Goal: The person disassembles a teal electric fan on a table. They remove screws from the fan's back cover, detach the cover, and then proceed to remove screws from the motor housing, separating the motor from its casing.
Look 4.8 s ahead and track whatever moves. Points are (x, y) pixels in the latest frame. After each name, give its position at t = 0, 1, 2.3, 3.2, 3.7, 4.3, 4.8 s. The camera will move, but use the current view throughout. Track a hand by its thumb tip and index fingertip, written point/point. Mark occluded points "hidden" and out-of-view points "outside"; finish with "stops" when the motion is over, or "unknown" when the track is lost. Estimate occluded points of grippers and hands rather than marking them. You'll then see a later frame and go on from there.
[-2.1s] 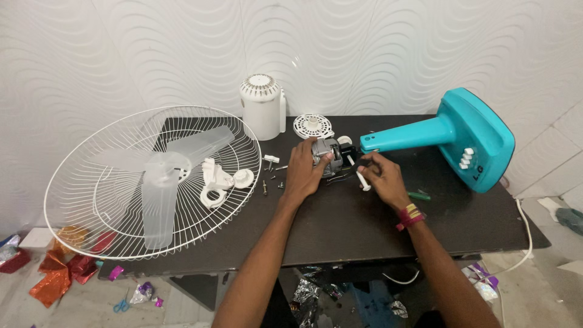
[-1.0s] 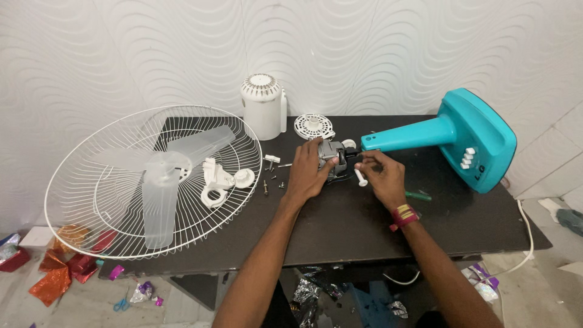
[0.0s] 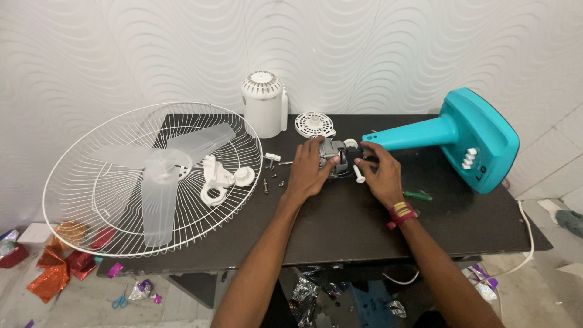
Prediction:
grey fan motor with black gearbox: (336, 158) (336, 158) (332, 166) (333, 164) (337, 165) (337, 164) (350, 174)
left hand: (338, 158)/(322, 137) (347, 167)/(333, 140) (346, 160)/(331, 149) (344, 161)/(331, 149) (349, 165)/(334, 151) (347, 165)/(334, 151) (359, 183)/(351, 161)
right hand: (357, 161)/(364, 144) (356, 168)/(363, 157) (359, 166)/(361, 159) (355, 176)/(359, 156) (370, 179)/(359, 158) (371, 175)/(363, 161) (386, 173)/(376, 166)

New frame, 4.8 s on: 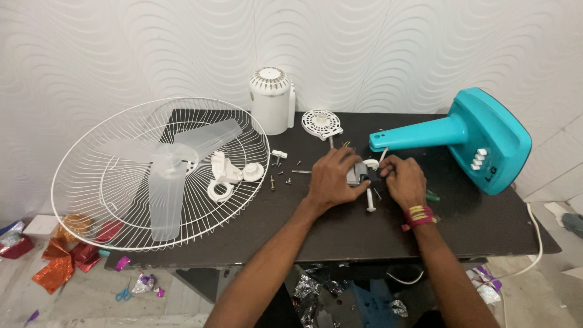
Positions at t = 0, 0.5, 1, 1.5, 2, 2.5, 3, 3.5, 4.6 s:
grey fan motor with black gearbox: (357, 173) (366, 180) (367, 179) (364, 177) (368, 175) (362, 174) (363, 174) (363, 175) (325, 144)
small metal screw: (288, 181) (288, 181) (288, 181) (288, 181) (288, 181) (288, 181) (284, 183) hidden (383, 127)
left hand: (366, 183)/(358, 160) (376, 190)/(369, 167) (377, 189)/(368, 166) (375, 187)/(366, 165) (378, 187)/(367, 161) (374, 185)/(364, 162) (375, 185)/(366, 162) (375, 185)/(365, 163) (340, 146)/(323, 134)
right hand: (393, 172)/(383, 166) (388, 170)/(385, 165) (391, 166)/(387, 163) (380, 149)/(380, 144) (305, 176)/(302, 164) (290, 179)/(286, 176) (289, 177)/(285, 176) (286, 178)/(290, 176) (377, 128)/(387, 128)

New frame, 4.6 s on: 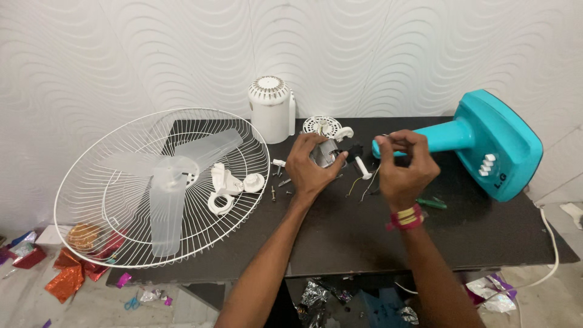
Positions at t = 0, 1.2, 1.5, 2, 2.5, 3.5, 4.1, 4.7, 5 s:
grey fan motor with black gearbox: (328, 153) (335, 164) stops
green-handled screwdriver: (431, 203) (431, 203) (431, 203) (431, 203) (431, 203) (431, 203) (431, 203) (409, 199) (389, 195)
small metal screw: (386, 137) (359, 172) (355, 170) hidden hidden hidden hidden hidden hidden
left hand: (343, 154)/(326, 142) (343, 151)/(324, 148) (345, 154)/(326, 149) (348, 155)/(329, 150) (350, 158)/(331, 151) (348, 158)/(329, 151) (349, 161)/(331, 154) (350, 160)/(332, 153) (350, 160)/(336, 149)
right hand: (380, 136)/(390, 136) (360, 168)/(362, 161) (358, 170)/(363, 166) (361, 173)/(364, 167) (362, 175)/(368, 160) (357, 171)/(363, 170) (359, 172)/(355, 179) (409, 205)/(413, 194) (395, 198)/(393, 193)

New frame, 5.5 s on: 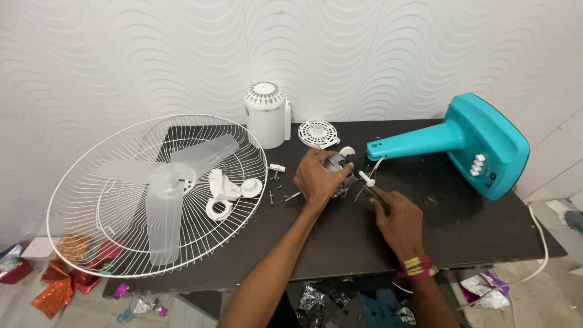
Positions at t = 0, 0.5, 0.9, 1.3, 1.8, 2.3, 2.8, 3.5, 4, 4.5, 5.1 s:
green-handled screwdriver: (378, 200) (380, 200) (381, 201) (379, 201) (378, 201) (370, 196) (368, 197) (372, 196) (368, 196) stops
right hand: (374, 199)/(375, 188) (371, 200)/(377, 195) (371, 199)/(378, 195) (371, 199)/(378, 197) (368, 201)/(376, 197) (368, 197)/(376, 199) (370, 195)/(371, 203) (374, 200)/(380, 201) (369, 199)/(370, 204) (369, 198)/(365, 209) (369, 199)/(372, 203)

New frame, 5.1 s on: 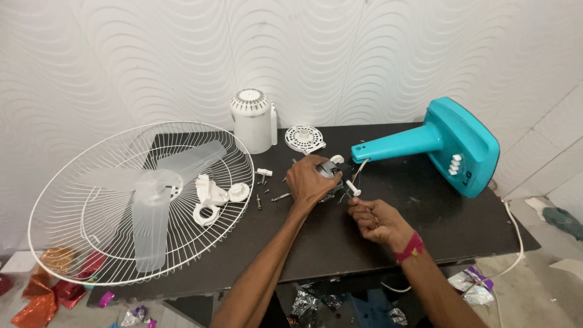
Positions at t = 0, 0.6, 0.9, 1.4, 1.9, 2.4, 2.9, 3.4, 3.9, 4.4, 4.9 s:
grey fan motor with black gearbox: (328, 175) (329, 177) (331, 177) (331, 178) (331, 178) (334, 184) (336, 188) (339, 181) (341, 172) stops
green-handled screwdriver: (352, 200) (375, 216) (385, 183) (368, 178) (370, 183) (369, 186) (363, 189) (365, 188) (374, 183) (392, 179) (371, 190)
small metal screw: hidden hidden hidden hidden hidden hidden (284, 180) (284, 180) (283, 178) (312, 180) (346, 183)
left hand: (339, 174)/(325, 161) (342, 175)/(327, 163) (344, 177)/(328, 165) (344, 176)/(328, 164) (344, 175)/(328, 165) (339, 166)/(333, 165) (336, 162)/(341, 166) (333, 159)/(334, 154) (276, 168)/(275, 167) (285, 176)/(282, 174) (342, 184)/(341, 179)
right hand: (356, 201)/(359, 203) (369, 204)/(360, 211) (368, 194)/(370, 176) (355, 179)/(356, 167) (364, 199)/(353, 166) (355, 205)/(356, 166) (347, 197)/(352, 180) (351, 194)/(363, 186) (357, 184)/(368, 183) (381, 169)/(380, 173) (355, 188)/(358, 176)

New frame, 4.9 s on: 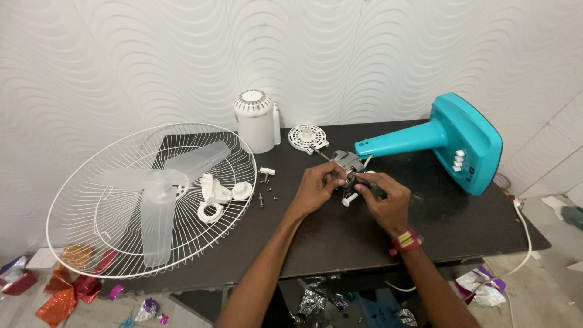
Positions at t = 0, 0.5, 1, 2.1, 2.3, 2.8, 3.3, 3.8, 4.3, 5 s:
green-handled screwdriver: (373, 188) (374, 187) (387, 176) (388, 174) (386, 174) stops
small metal screw: (347, 180) (354, 180) (366, 172) (362, 176) stops
left hand: (344, 182)/(343, 177) (348, 184)/(346, 174) (347, 184)/(334, 150) (356, 186)/(341, 156) stops
right hand: (356, 186)/(359, 174) (362, 182)/(363, 177) (371, 176)/(372, 172) (366, 178)/(369, 175) stops

